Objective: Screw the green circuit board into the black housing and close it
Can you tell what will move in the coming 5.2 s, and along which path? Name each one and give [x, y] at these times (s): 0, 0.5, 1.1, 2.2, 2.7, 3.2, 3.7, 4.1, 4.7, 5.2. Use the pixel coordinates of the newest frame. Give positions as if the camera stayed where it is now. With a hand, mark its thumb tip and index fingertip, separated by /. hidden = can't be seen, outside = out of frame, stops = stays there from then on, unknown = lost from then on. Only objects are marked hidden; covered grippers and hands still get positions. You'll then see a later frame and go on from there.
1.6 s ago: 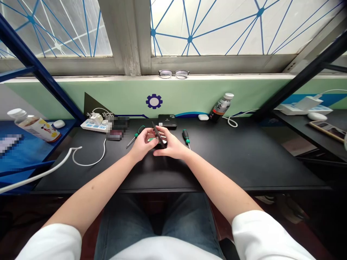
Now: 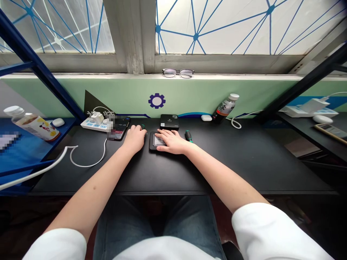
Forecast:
left hand: [142, 134]/[146, 134] [146, 133]/[147, 136] [163, 131]/[161, 135] [151, 131]/[154, 131] [152, 133]/[155, 135] [152, 133]/[155, 135] [148, 133]/[154, 135] [146, 134]/[150, 132] [145, 136]/[146, 139] [146, 133]/[147, 136]
right hand: [155, 148]/[154, 135] [155, 149]/[153, 136] [159, 133]/[159, 136] [171, 134]/[167, 136] [168, 134]/[165, 136] [168, 134]/[165, 137] [168, 135]/[165, 138] [171, 134]/[165, 136] [163, 146]/[164, 135] [163, 146]/[163, 136]

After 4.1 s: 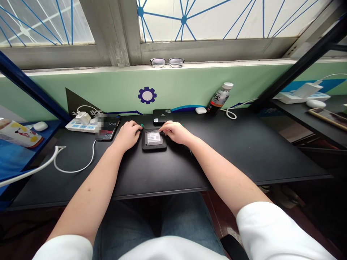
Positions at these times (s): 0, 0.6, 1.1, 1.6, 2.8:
green and black screwdriver: hidden hidden hidden [186, 140] [162, 119]
left hand: [138, 132]/[142, 130] [138, 134]/[138, 137] [138, 131]/[139, 135] [143, 141]/[146, 146] [150, 152]/[150, 138]
right hand: [164, 130]/[158, 133] [157, 144]/[157, 132] [157, 143]/[156, 133] [174, 130]/[181, 127] [163, 111]/[162, 107]

